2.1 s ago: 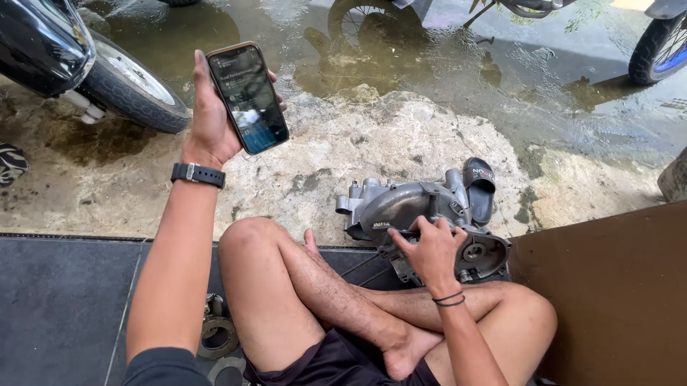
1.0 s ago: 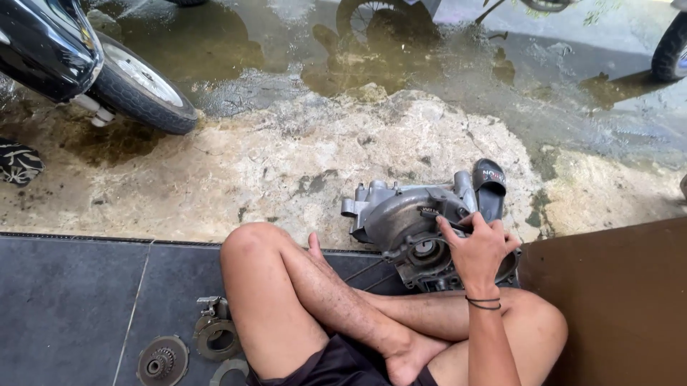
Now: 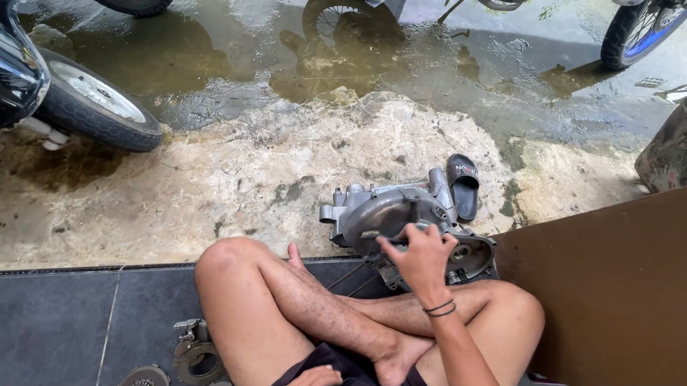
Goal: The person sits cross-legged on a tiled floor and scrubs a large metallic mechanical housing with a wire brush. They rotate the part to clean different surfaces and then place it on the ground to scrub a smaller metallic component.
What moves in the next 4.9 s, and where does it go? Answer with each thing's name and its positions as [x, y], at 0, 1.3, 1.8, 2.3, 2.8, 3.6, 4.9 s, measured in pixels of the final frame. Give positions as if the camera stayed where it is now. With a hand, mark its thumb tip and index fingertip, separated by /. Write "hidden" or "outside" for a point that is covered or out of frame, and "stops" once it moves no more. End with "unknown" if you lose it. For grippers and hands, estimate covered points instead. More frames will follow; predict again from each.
small wire brush: [388, 238] [391, 222] [415, 205] [396, 214] [384, 228] [396, 219] [391, 230]
right hand: [381, 236]/[405, 241] [381, 223]/[405, 227] [400, 208]/[423, 214] [383, 215]/[408, 221] [380, 223]/[403, 231] [381, 223]/[406, 225] [381, 231]/[400, 229]

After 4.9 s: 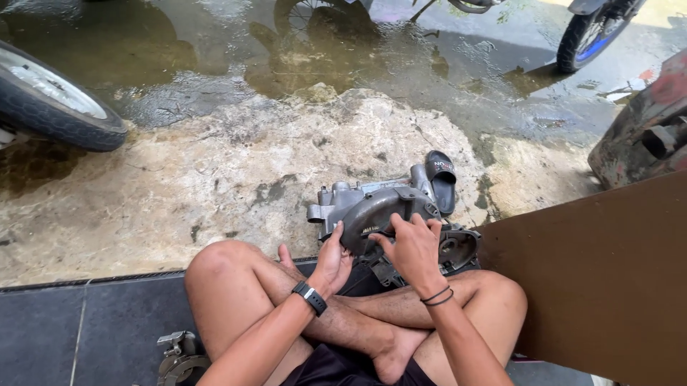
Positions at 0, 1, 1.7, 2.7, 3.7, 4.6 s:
small wire brush: [386, 234] [397, 225] [399, 221] [398, 218] [392, 225] [385, 246]
right hand: [376, 235]/[395, 233] [385, 231]/[405, 227] [386, 230]/[406, 226] [381, 221]/[403, 219] [378, 230]/[399, 229] [374, 249]/[394, 244]

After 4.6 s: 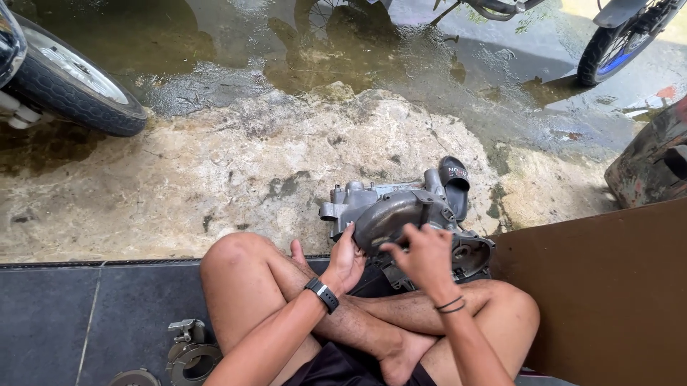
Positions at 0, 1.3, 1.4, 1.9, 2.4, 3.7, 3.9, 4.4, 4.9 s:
small wire brush: [395, 244] [391, 249] [384, 253] [387, 235] [393, 239] [374, 268] [384, 249] [375, 270] [373, 261]
large metal engine housing with round dish: [419, 237] [413, 237] [414, 236] [414, 235] [411, 239] [416, 247] [416, 245] [410, 244] [402, 242]
left hand: [350, 225]/[363, 222] [344, 224]/[357, 222] [345, 225]/[358, 223] [345, 225]/[359, 222] [340, 225]/[360, 222] [346, 228]/[363, 227] [343, 230]/[360, 228] [336, 230]/[352, 226] [329, 229]/[343, 226]
right hand: [384, 247]/[404, 244] [380, 252]/[400, 246] [374, 256]/[394, 250] [377, 240]/[397, 237] [375, 243]/[397, 246] [371, 258]/[372, 259] [380, 250]/[380, 253] [370, 262]/[370, 264] [368, 258]/[370, 260]

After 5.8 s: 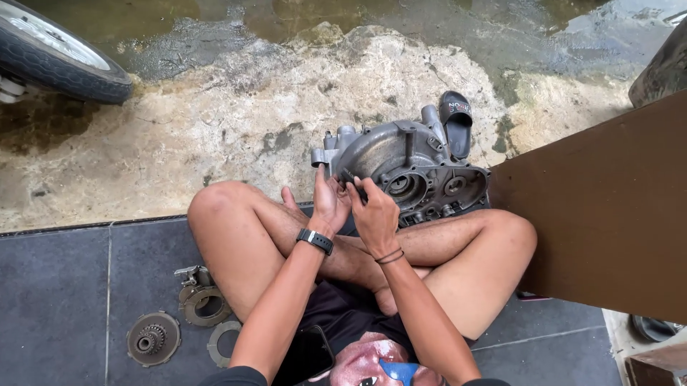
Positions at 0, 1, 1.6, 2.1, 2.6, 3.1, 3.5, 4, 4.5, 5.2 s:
small wire brush: [355, 186] [362, 194] [357, 178] [407, 162] [409, 162] [399, 174] [384, 172] [358, 189] [387, 174] [392, 168]
left hand: [321, 167]/[346, 168] [320, 163]/[345, 164] [332, 167]/[346, 163] [341, 164]/[350, 162] [333, 166]/[346, 164] stops
right hand: [349, 186]/[357, 189] [356, 194]/[363, 195] [359, 180]/[366, 185] [413, 174]/[412, 159] [411, 173]/[411, 180] [397, 181]/[396, 187] [386, 183]/[389, 195] [365, 196]/[372, 203] [383, 179]/[388, 191] [389, 175]/[390, 185]

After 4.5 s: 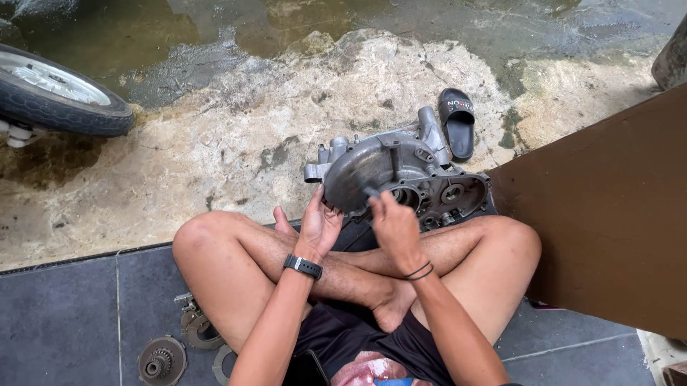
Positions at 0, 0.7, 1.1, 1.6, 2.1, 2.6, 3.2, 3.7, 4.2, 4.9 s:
small wire brush: [371, 193] [375, 187] [399, 169] [368, 188] [392, 173] [364, 193] [366, 197] [354, 203] [389, 174] [393, 172]
right hand: [367, 200]/[374, 210] [372, 195]/[376, 204] [390, 184]/[390, 192] [373, 197]/[375, 203] [389, 191]/[393, 197] [368, 204]/[374, 208] [367, 207]/[374, 209] [355, 210]/[367, 218] [384, 188]/[389, 194] [384, 189]/[389, 199]

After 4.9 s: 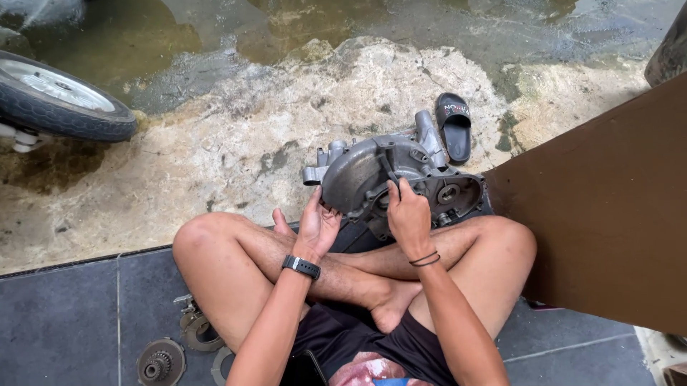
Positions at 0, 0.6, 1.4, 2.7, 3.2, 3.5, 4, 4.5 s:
small wire brush: [390, 173] [359, 196] [365, 188] [373, 181] [382, 179] [388, 173] [355, 206] [391, 164]
left hand: [316, 188]/[330, 185] [315, 188]/[328, 183] [314, 185]/[326, 182] [320, 196]/[329, 195] [324, 198]/[337, 201] [325, 195]/[337, 211] [329, 201]/[340, 205] [328, 203]/[341, 202]
right hand: [380, 190]/[386, 199] [360, 203]/[368, 208] [359, 196]/[368, 206] [374, 199]/[381, 199] [385, 197]/[389, 199] [391, 193]/[396, 196] [365, 213]/[373, 215] [402, 165]/[408, 166]

